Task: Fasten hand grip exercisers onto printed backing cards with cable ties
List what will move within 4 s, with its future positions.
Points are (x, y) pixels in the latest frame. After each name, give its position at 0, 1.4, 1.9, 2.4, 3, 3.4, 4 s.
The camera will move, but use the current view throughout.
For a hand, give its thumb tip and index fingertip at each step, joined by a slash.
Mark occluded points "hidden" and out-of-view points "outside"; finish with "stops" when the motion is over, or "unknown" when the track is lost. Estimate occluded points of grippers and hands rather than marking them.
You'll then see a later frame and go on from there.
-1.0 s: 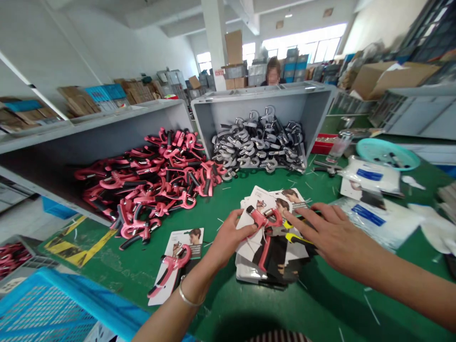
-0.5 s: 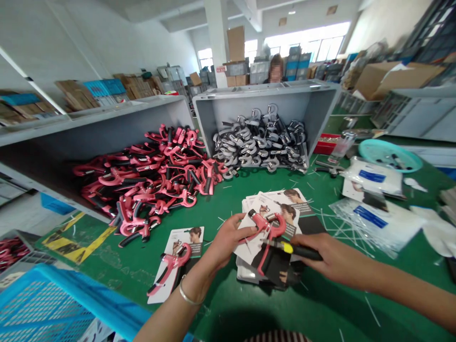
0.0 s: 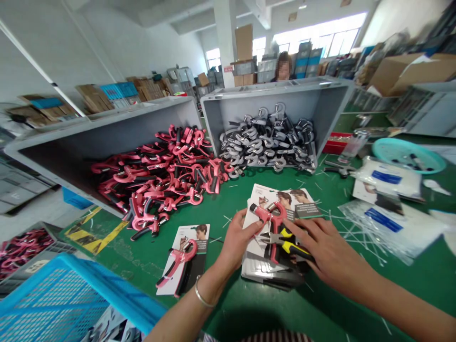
yellow and black cutting pliers: (286, 242) (346, 275) stops
pink hand grip on backing card: (271, 231) (175, 255) stops
stack of printed backing cards: (271, 266) (271, 266) (274, 250) (268, 246) (269, 232) (269, 230) (274, 213)
printed backing card: hidden (307, 215) (284, 224) (268, 243) (267, 228) (267, 225) (256, 228)
white cable tie: hidden hidden hidden hidden hidden (331, 233) (320, 224)
right hand: (302, 247)/(283, 221) (333, 228)/(310, 227) (315, 226)/(308, 213) unknown

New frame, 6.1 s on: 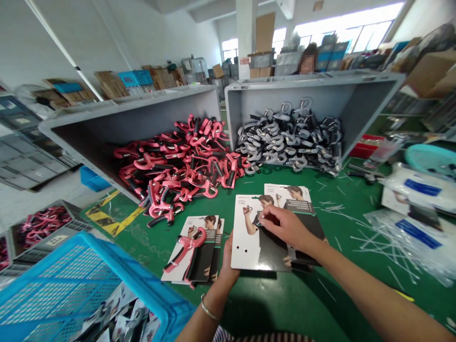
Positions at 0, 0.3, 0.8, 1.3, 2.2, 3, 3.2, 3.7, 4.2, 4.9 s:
printed backing card: (259, 235) (259, 233) (257, 232) (281, 225) (287, 248) (291, 242) (291, 241) (288, 243) (290, 243) (292, 246)
white cable tie: hidden hidden hidden (355, 217) (279, 223) (264, 211) (265, 211) (261, 213) (262, 216) (267, 221)
right hand: (262, 220)/(262, 221) (264, 219)/(260, 220) (259, 221)/(261, 223) (352, 212)/(354, 211) (291, 214)/(291, 217) (269, 210)/(271, 212) (268, 210)/(269, 212) (266, 214)/(264, 216) (266, 215)/(262, 219) (279, 211)/(278, 212)

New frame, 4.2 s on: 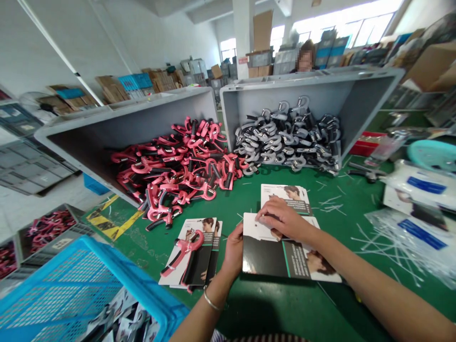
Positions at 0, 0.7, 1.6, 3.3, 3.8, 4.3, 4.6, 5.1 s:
printed backing card: (285, 247) (287, 250) (292, 230) hidden hidden (286, 233) (293, 234) (291, 234)
pink and black hand grip: hidden hidden (229, 169) hidden hidden (293, 230) (298, 231) (298, 229)
white cable tie: (256, 219) (261, 224) (284, 242) hidden hidden hidden hidden hidden
left hand: (258, 232)/(257, 226) (256, 219)/(257, 219) (241, 178)/(240, 180) unknown
right hand: (260, 219)/(257, 222) (273, 215)/(272, 215) (305, 209)/(297, 208) unknown

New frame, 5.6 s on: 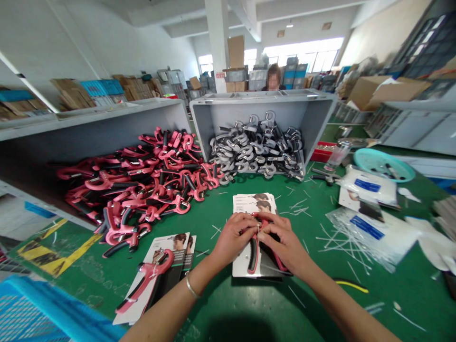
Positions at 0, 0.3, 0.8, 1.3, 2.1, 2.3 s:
left hand: (258, 229)/(264, 227) (258, 228)/(263, 227) (257, 228)/(263, 228) (256, 228)/(263, 228) (263, 243)/(265, 249) (261, 259)/(254, 245)
right hand: (260, 235)/(259, 240) (259, 235)/(259, 240) (260, 234)/(258, 240) (257, 228)/(258, 235) (257, 226)/(253, 228) (256, 223)/(253, 224)

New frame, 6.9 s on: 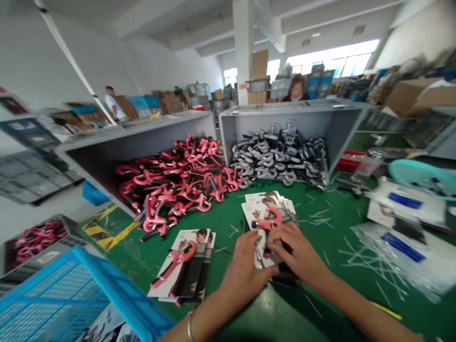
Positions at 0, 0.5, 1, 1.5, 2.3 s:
yellow and black cutting pliers: (385, 311) (385, 311) (353, 304) (348, 300) (286, 231)
printed backing card: (270, 235) (278, 242) (273, 241) (267, 239) (267, 228)
pink and black hand grip: (270, 227) (283, 239) (276, 238) (268, 237) (268, 223)
left hand: (269, 262)/(264, 238) (247, 243)/(245, 238) unknown
right hand: (271, 245)/(271, 249) (336, 260)/(329, 246) (373, 337)/(355, 296) (388, 341)/(333, 301) (312, 240)/(289, 221)

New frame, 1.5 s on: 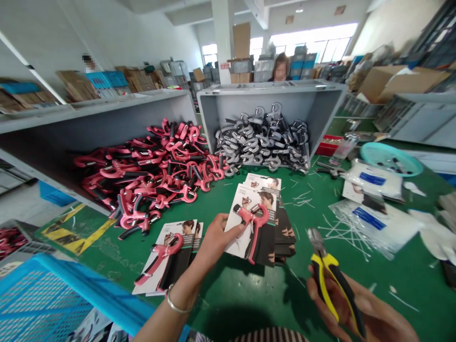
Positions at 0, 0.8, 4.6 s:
yellow and black cutting pliers: (328, 271) (270, 214) (306, 285)
printed backing card: (252, 223) (253, 213) (148, 267)
pink and black hand grip: (253, 221) (254, 209) (147, 264)
printed backing card: (268, 192) (268, 192) (267, 215)
left hand: (244, 223)/(236, 220) (246, 212)/(238, 209) (258, 230)/(263, 224)
right hand: (356, 296)/(312, 271) (294, 220)/(273, 204) (300, 222)/(294, 225)

